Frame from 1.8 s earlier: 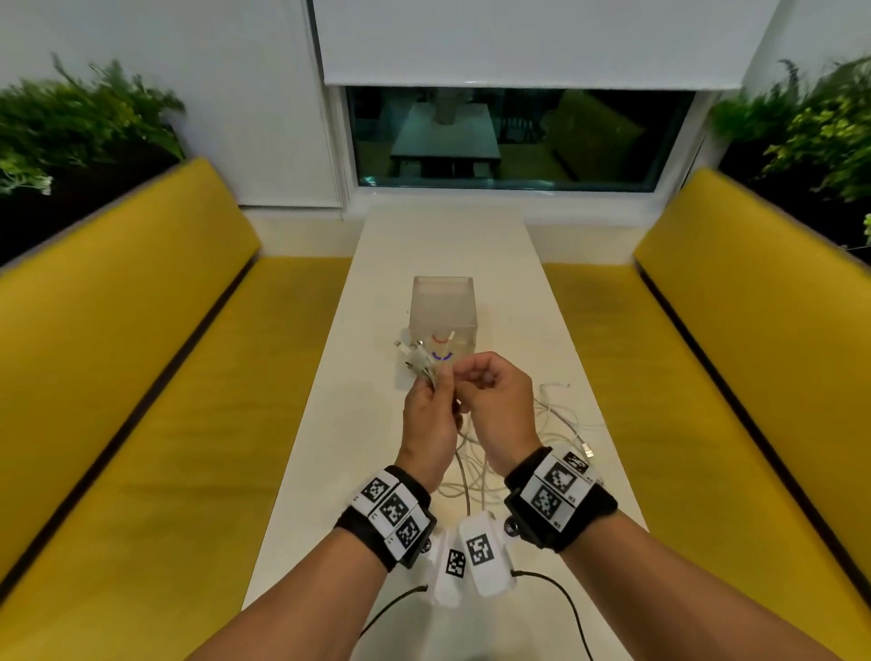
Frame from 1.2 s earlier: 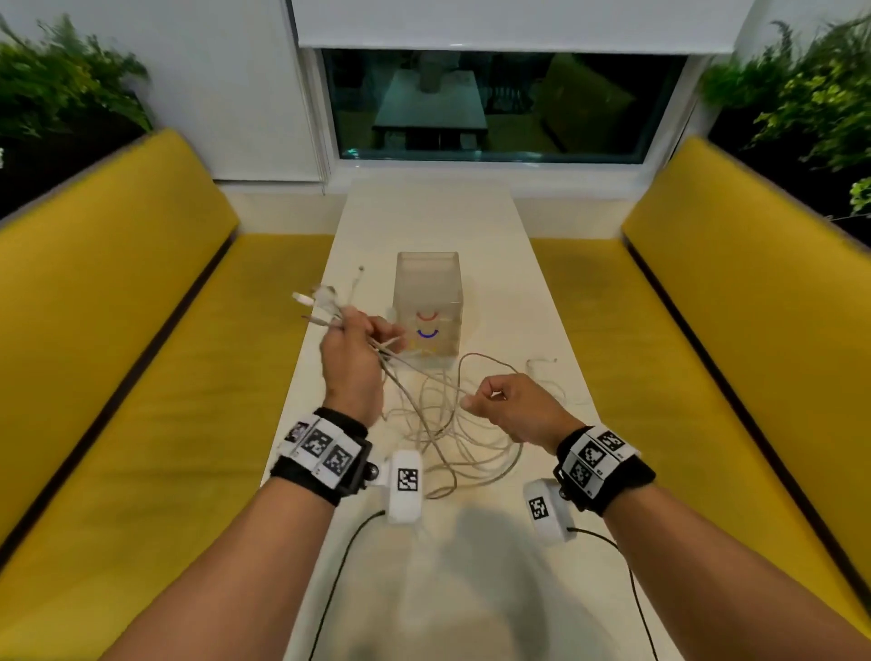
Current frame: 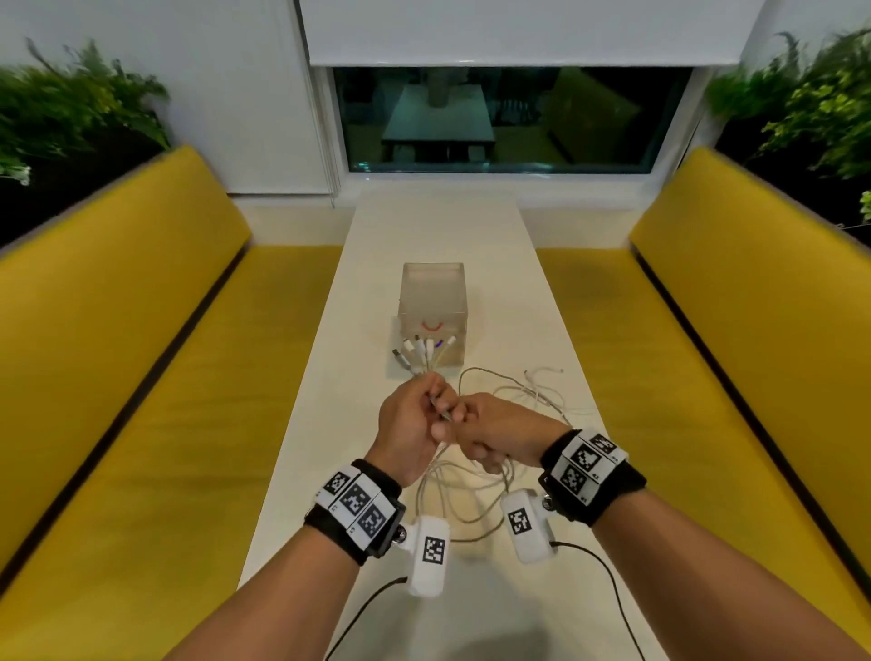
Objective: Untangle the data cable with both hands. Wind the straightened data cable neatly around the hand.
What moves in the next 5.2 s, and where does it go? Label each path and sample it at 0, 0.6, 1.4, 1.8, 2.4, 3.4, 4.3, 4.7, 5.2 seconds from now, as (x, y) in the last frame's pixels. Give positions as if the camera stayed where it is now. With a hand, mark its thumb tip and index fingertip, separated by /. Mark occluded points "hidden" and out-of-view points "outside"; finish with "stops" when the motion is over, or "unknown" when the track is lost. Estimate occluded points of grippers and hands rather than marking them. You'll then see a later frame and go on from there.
bundle of white data cables: (456, 423) (461, 340) (404, 415) (410, 429) (409, 449) (444, 441) (443, 424) (432, 408) (418, 384)
left hand: (436, 376)/(431, 395) (351, 315)/(347, 336) (371, 351)/(379, 379) (338, 358)/(348, 380) (393, 350)/(395, 378) (463, 397)/(454, 445) (449, 432)/(418, 453) (405, 399)/(385, 427) (407, 382)/(427, 404)
right hand: (429, 432)/(446, 441) (537, 296)/(557, 311) (397, 423)/(414, 448) (441, 424)/(461, 453) (437, 445)/(467, 461) (452, 429)/(449, 450) (464, 427)/(487, 433) (483, 413)/(497, 436) (454, 391)/(449, 421)

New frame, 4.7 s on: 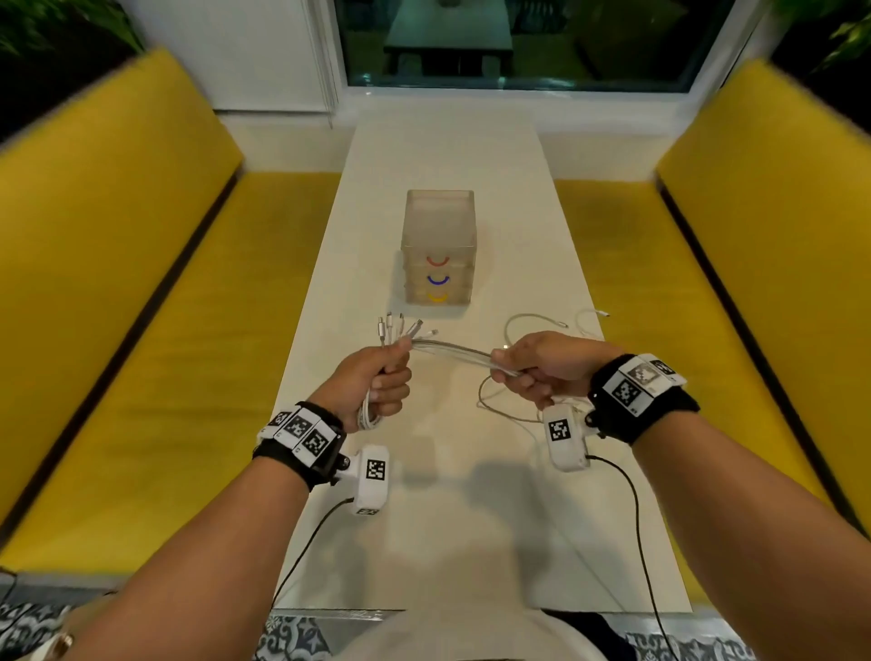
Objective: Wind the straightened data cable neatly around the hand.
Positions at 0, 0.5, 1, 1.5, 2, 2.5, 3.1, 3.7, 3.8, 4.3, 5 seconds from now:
bundle of white data cables: (435, 348) (421, 323) (423, 339) (414, 388) (383, 389) (430, 364) (433, 373) (400, 345) (399, 345) (418, 348) (401, 372)
left hand: (406, 338)/(385, 367) (410, 320)/(430, 344) (448, 319)/(451, 360) (420, 317)/(416, 345) (377, 301)/(371, 333) (473, 367)/(432, 371) (456, 377)/(440, 405) (409, 327)/(395, 356) (410, 324)/(400, 356) (413, 294)/(425, 334) (416, 322)/(417, 338)
right hand: (490, 354)/(504, 379) (460, 331)/(454, 363) (435, 393)/(432, 397) (431, 412)/(467, 438) (466, 413)/(481, 432) (469, 375)/(474, 395) (448, 363)/(470, 384) (494, 346)/(505, 371) (495, 337)/(501, 359) (425, 359)/(430, 392) (437, 415)/(469, 447)

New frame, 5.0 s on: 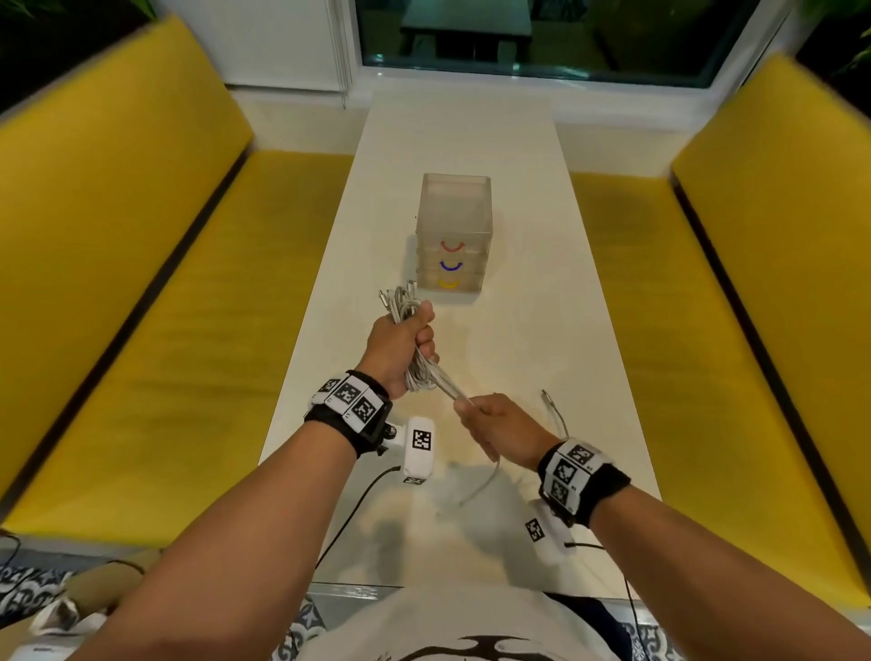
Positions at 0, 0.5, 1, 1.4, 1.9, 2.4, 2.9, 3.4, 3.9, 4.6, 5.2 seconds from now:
bundle of white data cables: (415, 354) (401, 352) (458, 355) (443, 353) (417, 354) (444, 353) (449, 351) (439, 351) (411, 329) (425, 329) (445, 368)
left hand: (431, 306)/(431, 321) (413, 295)/(413, 314) (499, 370)/(477, 368) (466, 350)/(459, 367) (442, 332)/(430, 352) (473, 339)/(453, 360) (478, 334)/(478, 348) (468, 358)/(466, 352) (436, 300)/(427, 317) (442, 304)/(440, 334) (454, 321)/(468, 360)
right hand: (449, 398)/(479, 432) (488, 404)/(504, 422) (474, 343)/(491, 367) (465, 332)/(479, 352) (488, 361)/(487, 384) (470, 347)/(455, 339) (467, 344)/(463, 340) (458, 355)/(458, 350) (441, 394)/(453, 429) (453, 353)/(432, 398) (466, 380)/(454, 392)

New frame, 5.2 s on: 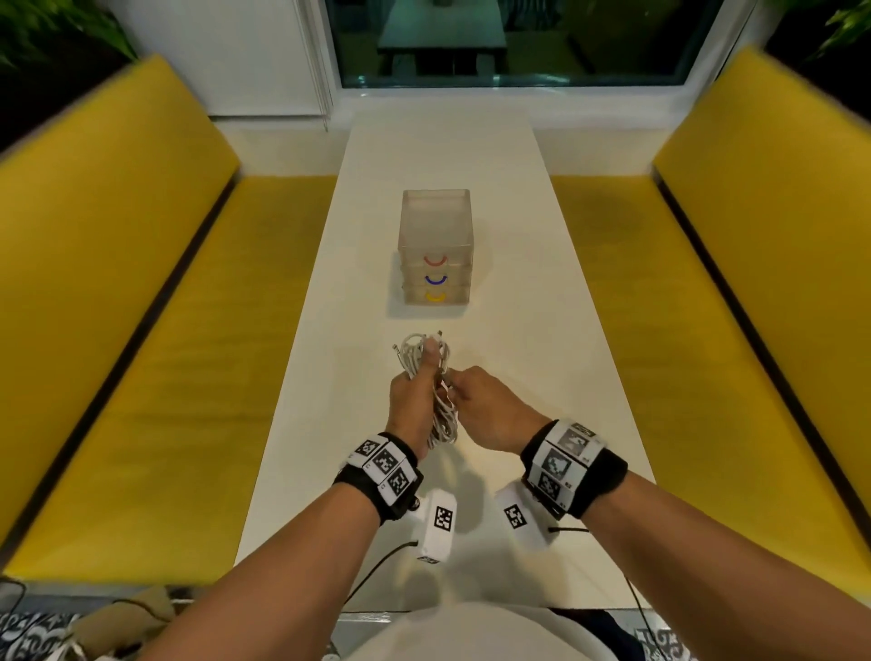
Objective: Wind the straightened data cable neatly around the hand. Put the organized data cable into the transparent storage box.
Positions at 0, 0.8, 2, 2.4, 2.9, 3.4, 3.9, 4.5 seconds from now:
bundle of white data cables: (431, 384) (434, 373) (377, 278) (381, 277) (438, 264) (446, 264) (455, 264) (451, 273)
transparent storage box drawer with red handle: (435, 248) (435, 248) (436, 242) (437, 242) (441, 270) stops
left hand: (435, 338)/(455, 374) (451, 354)/(451, 373) (395, 260)/(392, 281) (403, 262)/(393, 277) (442, 274)/(431, 257) (442, 277)/(431, 272) (469, 262)/(444, 266) (443, 275)/(431, 275)
right hand: (454, 395)/(442, 408) (459, 402)/(455, 415) (437, 271)/(434, 264) (435, 260)/(429, 262) (442, 308)/(436, 320) (446, 316)/(442, 320) stops

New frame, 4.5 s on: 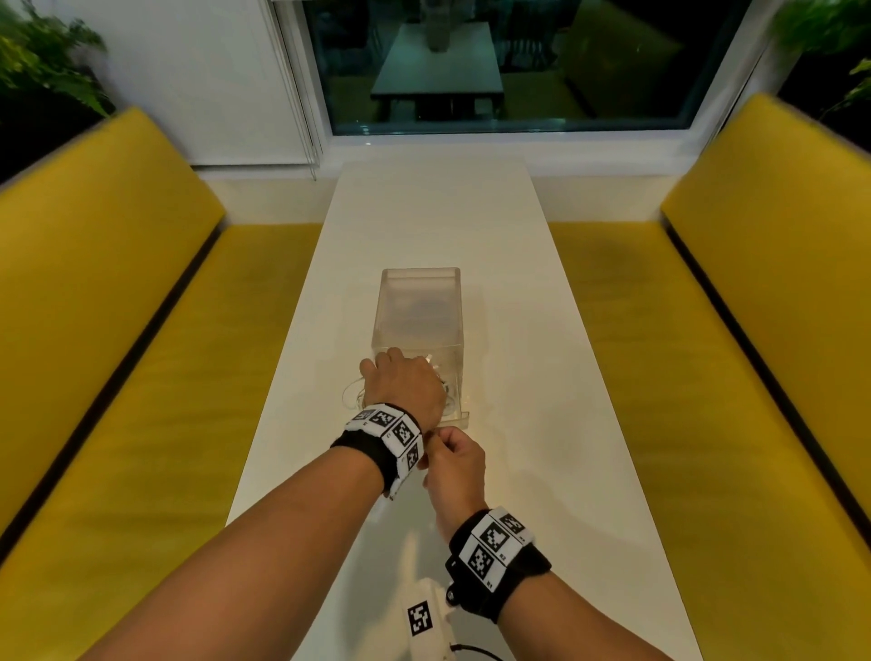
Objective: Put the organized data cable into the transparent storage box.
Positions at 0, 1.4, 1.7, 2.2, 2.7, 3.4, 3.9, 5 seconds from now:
bundle of white data cables: (437, 377) (435, 382) (438, 373) (438, 376) (432, 373) (432, 373) (432, 373) (420, 360)
left hand: (427, 382)/(413, 379) (432, 387)/(429, 363) (432, 370)/(419, 351) (451, 396)/(433, 370) (432, 388)/(426, 356) (429, 385)/(419, 391) (419, 380)/(408, 397) (448, 393)/(412, 369)
right hand: (430, 443)/(422, 450) (429, 433)/(425, 445) (426, 432)/(421, 449) (438, 432)/(433, 438) (434, 432)/(429, 442) (436, 432)/(430, 436) (430, 432)/(422, 435) (436, 409)/(416, 414)

